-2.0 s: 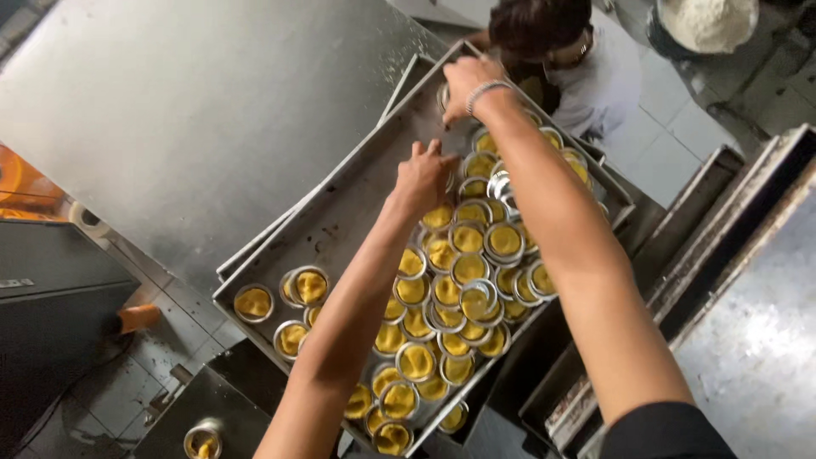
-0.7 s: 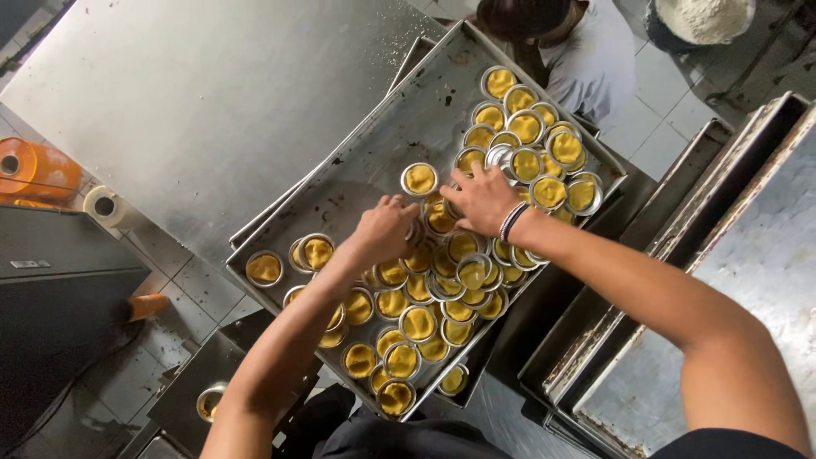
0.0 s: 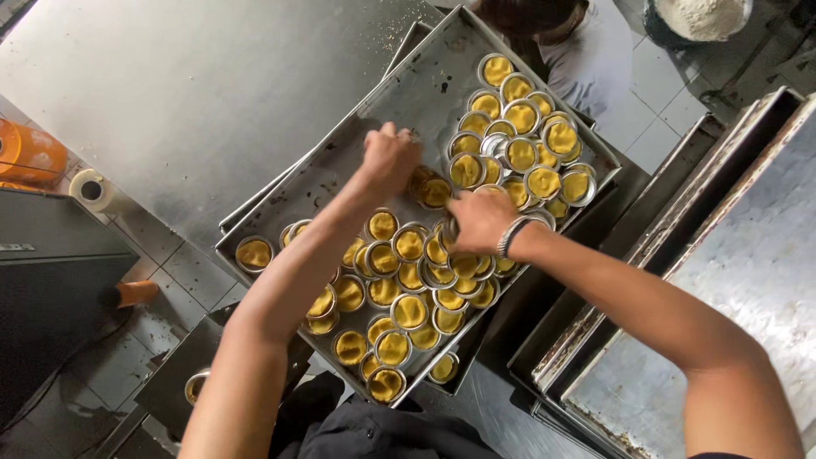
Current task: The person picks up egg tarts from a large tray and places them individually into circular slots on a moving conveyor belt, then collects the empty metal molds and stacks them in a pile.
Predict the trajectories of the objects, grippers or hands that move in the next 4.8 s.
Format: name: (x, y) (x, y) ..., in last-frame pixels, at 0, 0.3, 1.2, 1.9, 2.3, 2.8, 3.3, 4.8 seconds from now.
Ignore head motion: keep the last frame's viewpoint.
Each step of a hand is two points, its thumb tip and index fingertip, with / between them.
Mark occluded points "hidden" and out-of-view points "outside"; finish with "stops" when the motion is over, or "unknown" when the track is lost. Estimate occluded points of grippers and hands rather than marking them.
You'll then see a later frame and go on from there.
stack of metal tart molds with dough: (398, 148) (357, 168) outside outside outside outside outside outside
stack of metal tart molds with dough: (453, 229) (442, 178) (282, 279) outside outside outside outside outside
left hand: (400, 164)/(405, 157) (376, 202)/(368, 162) outside outside outside outside outside outside
right hand: (448, 263)/(457, 223) (428, 213)/(450, 174) (276, 310)/(287, 272) outside outside outside outside outside

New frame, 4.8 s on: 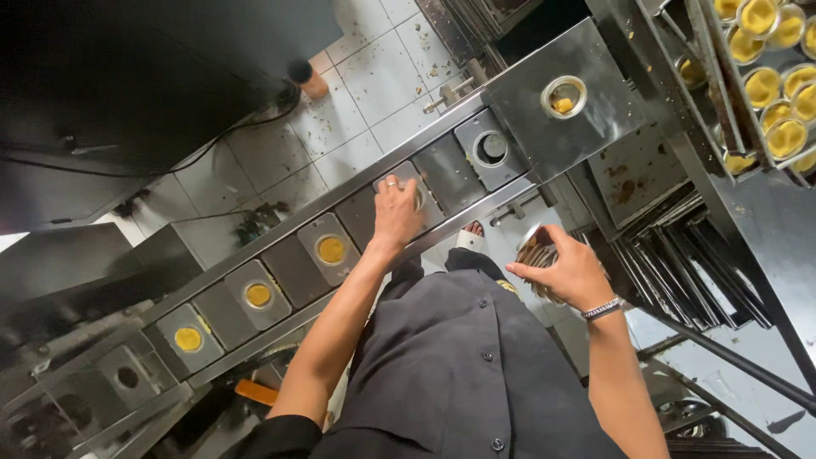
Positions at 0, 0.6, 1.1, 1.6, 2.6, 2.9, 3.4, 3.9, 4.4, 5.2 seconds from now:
stack of metal tart molds with dough: (411, 196) (367, 227) (416, 195) (374, 212) (393, 206) (407, 196) (419, 193) (468, 164) hidden hidden
stack of metal tart molds with dough: (539, 255) (515, 247) (525, 247) (525, 245) (524, 252) (531, 255) (533, 263) (534, 261) (536, 260) (507, 250)
left hand: (414, 220)/(412, 195) (379, 246)/(360, 223) (426, 217)/(422, 185) (395, 229)/(373, 207) (410, 226)/(401, 198) (425, 216)/(413, 179) (425, 219)/(422, 187) (482, 192)/(480, 148) (461, 203)/(461, 172) (323, 276)/(290, 270)
right hand: (508, 276)/(536, 248) (489, 271)/(513, 242) (498, 272)/(524, 241) (498, 270)/(524, 242) (498, 276)/(525, 248) (505, 278)/(532, 252) (506, 283)/(532, 260) (506, 282)/(532, 255) (510, 282)/(534, 255) (483, 279)/(505, 245)

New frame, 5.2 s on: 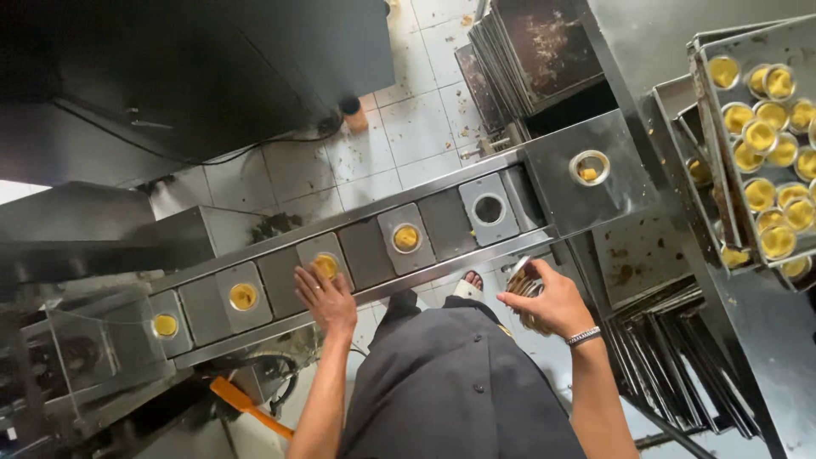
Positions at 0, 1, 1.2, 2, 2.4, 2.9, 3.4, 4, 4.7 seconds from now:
stack of metal tart molds with dough: (524, 283) (424, 238) (442, 236) (452, 233) (477, 229) (458, 214) (475, 225) (463, 219) (412, 240)
left hand: (341, 279)/(311, 266) (405, 259)/(417, 231) (404, 262)/(403, 234) (442, 251)/(442, 238) (471, 229)/(476, 221) (450, 210)/(455, 211) (415, 228)/(413, 214) (394, 257)/(375, 233) (393, 262)/(379, 235)
right hand: (499, 305)/(522, 280) (419, 264)/(435, 232) (435, 260)/(453, 231) (439, 252)/(463, 223) (459, 247)/(483, 218) (437, 230)/(462, 208) (468, 198)/(473, 213) (460, 241)/(466, 202) (414, 258)/(405, 226)

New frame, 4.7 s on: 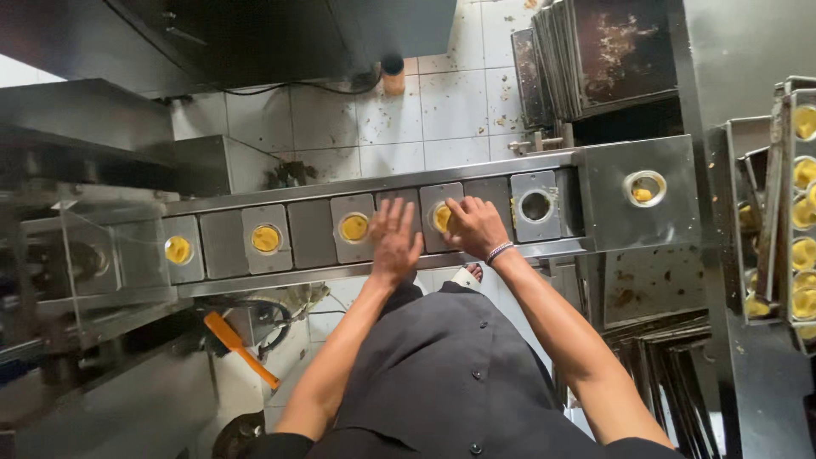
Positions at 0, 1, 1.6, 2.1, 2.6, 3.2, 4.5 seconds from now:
stack of metal tart molds with dough: (446, 219) (451, 231) (444, 215) (347, 236) (341, 225) (469, 217) (485, 236)
small stack of metal tart molds with dough: hidden (411, 222) (403, 232) (334, 268) (311, 248) (236, 240) (286, 237)
left hand: (421, 237)/(415, 206) (410, 246)/(413, 210) (409, 266)/(427, 236) (350, 278)/(342, 262) (328, 255)/(309, 235) (258, 252)/(231, 233) (296, 252)/(279, 227)
right hand: (443, 237)/(443, 203) (445, 261)/(459, 221) (431, 236)/(438, 203) (350, 255)/(327, 231) (344, 232)/(335, 203) (446, 234)/(462, 219) (461, 246)/(476, 230)

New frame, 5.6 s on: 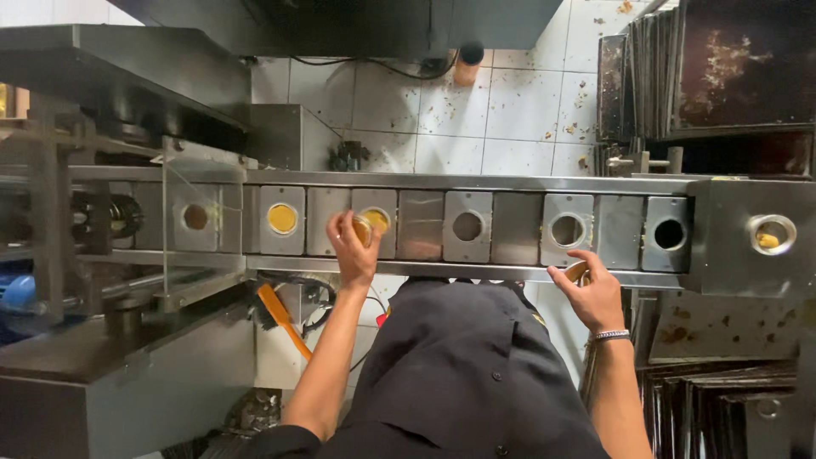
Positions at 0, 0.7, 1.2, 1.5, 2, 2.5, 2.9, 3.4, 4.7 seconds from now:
stack of metal tart molds with dough: (576, 272) (507, 224) (465, 228) (445, 227) (502, 225) (464, 214) (521, 210) (477, 227) hidden
small stack of metal tart molds with dough: (361, 231) (411, 227) (369, 232) (389, 234) (394, 245) (406, 235) (427, 226) (382, 227) (482, 222)
left hand: (379, 232)/(353, 218) (432, 239)/(409, 219) (390, 235)/(363, 224) (412, 235)/(390, 220) (408, 246)/(394, 232) (424, 238)/(410, 221) (444, 238)/(433, 216) (399, 240)/(382, 219) (491, 240)/(484, 215)
right hand: (549, 278)/(567, 261) (496, 244)/(512, 209) (459, 248)/(454, 218) (433, 249)/(442, 203) (487, 246)/(502, 209) (441, 226)/(469, 206) (494, 215)/(521, 203) (465, 245)/(471, 214) (611, 327)/(610, 321)

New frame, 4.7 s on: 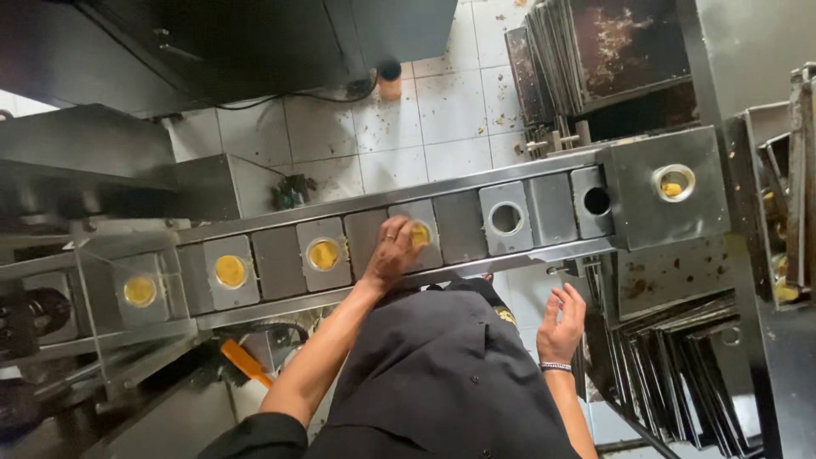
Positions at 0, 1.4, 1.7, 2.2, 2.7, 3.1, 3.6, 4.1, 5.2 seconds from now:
left hand: (430, 249)/(417, 227) (654, 191)/(648, 171) outside outside outside outside outside outside outside
right hand: (556, 302)/(556, 297) outside outside outside outside outside outside outside outside

